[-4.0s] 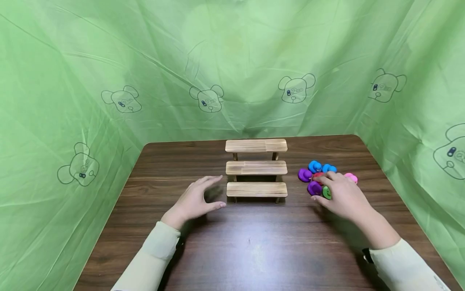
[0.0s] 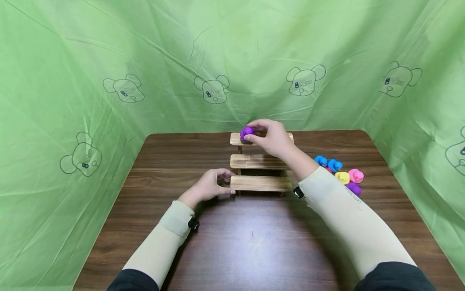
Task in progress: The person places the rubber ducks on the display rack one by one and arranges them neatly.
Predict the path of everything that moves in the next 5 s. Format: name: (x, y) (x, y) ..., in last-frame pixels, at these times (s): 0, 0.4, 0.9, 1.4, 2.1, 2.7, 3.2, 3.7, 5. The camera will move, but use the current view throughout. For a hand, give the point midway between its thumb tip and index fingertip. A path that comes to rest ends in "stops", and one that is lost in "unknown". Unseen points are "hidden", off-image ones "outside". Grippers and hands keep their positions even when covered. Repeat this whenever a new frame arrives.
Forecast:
right hand: (245, 133) (238, 133) (238, 135) (239, 135) (243, 132) (260, 133) (286, 135) (316, 141) (359, 167)

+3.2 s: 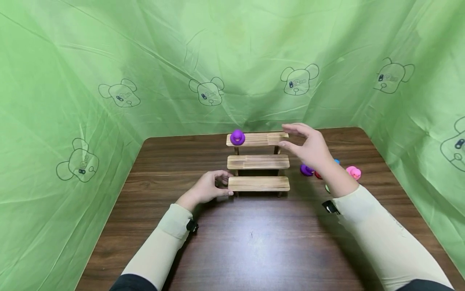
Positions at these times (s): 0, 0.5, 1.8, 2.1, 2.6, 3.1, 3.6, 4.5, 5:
pink rubber duck: (354, 172) (354, 172) (354, 172) (354, 172) (354, 174) (354, 174) (354, 173) (354, 163) (346, 156)
right hand: (281, 135) (311, 140) (355, 164) (354, 169) (353, 172) (353, 174) (354, 173) (355, 161) (348, 156)

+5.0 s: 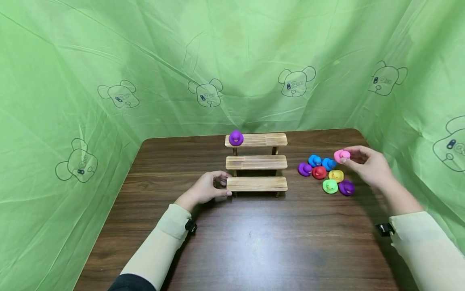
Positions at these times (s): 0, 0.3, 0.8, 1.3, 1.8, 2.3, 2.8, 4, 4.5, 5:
pink rubber duck: (341, 156) (337, 153) (323, 146) (309, 142) (300, 136) (290, 131) (280, 130) (262, 133) (257, 136) (255, 137)
right hand: (345, 156) (340, 152) (325, 144) (310, 140) (301, 134) (291, 129) (280, 127) (261, 131) (256, 134) (254, 135)

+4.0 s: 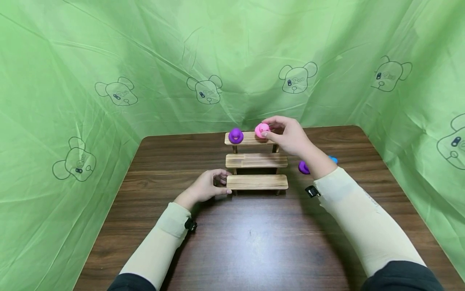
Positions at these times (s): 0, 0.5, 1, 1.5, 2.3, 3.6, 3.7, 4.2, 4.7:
right hand: (261, 129) (256, 132) (254, 133) (254, 133) (256, 132) (290, 130) (293, 131) (315, 134) (330, 142)

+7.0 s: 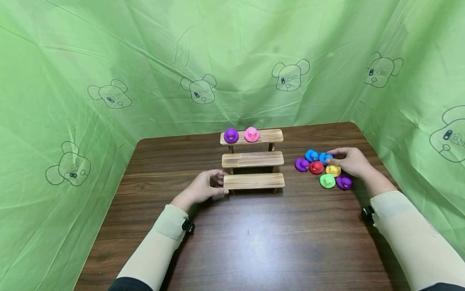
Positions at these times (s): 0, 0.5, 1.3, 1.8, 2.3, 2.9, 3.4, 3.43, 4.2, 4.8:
blue rubber duck: (326, 158) (328, 155) (323, 148) (315, 143) (309, 139) (302, 136) (296, 132) (296, 132) (286, 129) (274, 131)
right hand: (327, 157) (330, 154) (324, 145) (317, 140) (310, 137) (303, 133) (297, 129) (297, 128) (286, 126) (273, 128)

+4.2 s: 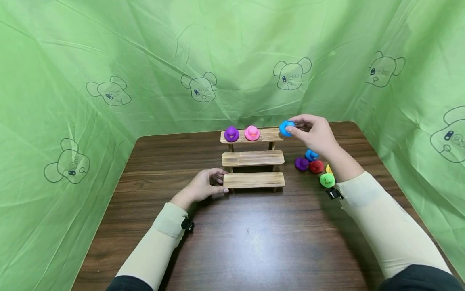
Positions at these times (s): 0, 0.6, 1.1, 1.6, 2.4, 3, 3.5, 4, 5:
blue rubber duck: (287, 129) (275, 130) stops
right hand: (287, 125) (274, 126) (271, 128) (272, 129) (281, 129) (301, 135) (322, 147) (339, 161) (343, 178)

